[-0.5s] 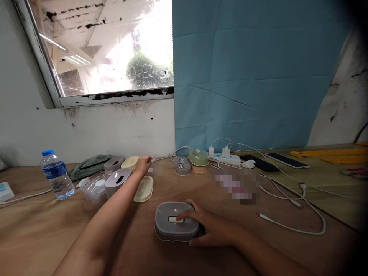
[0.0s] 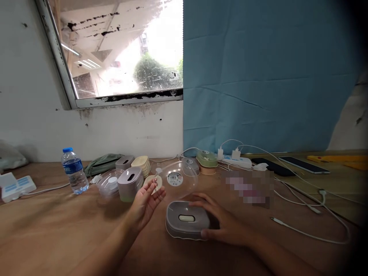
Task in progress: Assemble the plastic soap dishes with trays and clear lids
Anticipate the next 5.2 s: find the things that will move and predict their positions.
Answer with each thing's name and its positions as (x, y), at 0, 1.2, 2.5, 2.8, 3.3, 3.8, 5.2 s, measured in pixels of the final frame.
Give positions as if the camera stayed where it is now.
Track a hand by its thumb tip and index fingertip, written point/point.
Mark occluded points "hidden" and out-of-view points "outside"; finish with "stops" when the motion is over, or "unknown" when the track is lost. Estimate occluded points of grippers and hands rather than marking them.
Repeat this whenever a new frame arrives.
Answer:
gray soap dish with slotted tray: (187, 220) (174, 219) (180, 220) (181, 220) (181, 220) (181, 221) (181, 163)
clear plastic lid with round sticker: (175, 177) (175, 209) (180, 213) (180, 213) (180, 214) (181, 214) (181, 158)
left hand: (156, 184)/(155, 180) (164, 205)/(163, 195) (171, 208)/(171, 202) (173, 215)/(172, 201) (175, 226)/(172, 202) (174, 226)/(171, 203) (160, 199)/(162, 195)
right hand: (202, 237)/(190, 205) (200, 229)/(190, 191) (198, 238)/(188, 199) (199, 239)/(188, 199) (202, 247)/(187, 202) (203, 245)/(191, 204) (183, 169)/(193, 157)

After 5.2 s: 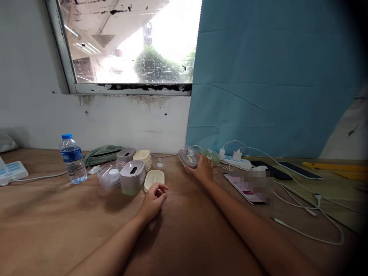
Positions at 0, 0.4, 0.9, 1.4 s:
left hand: (166, 194)/(168, 191) (164, 193)/(167, 193) (163, 194)/(168, 194) (158, 192)/(163, 191)
right hand: (187, 165)/(198, 155) (188, 161)/(199, 154) (185, 164)/(190, 154) (193, 215)/(191, 216)

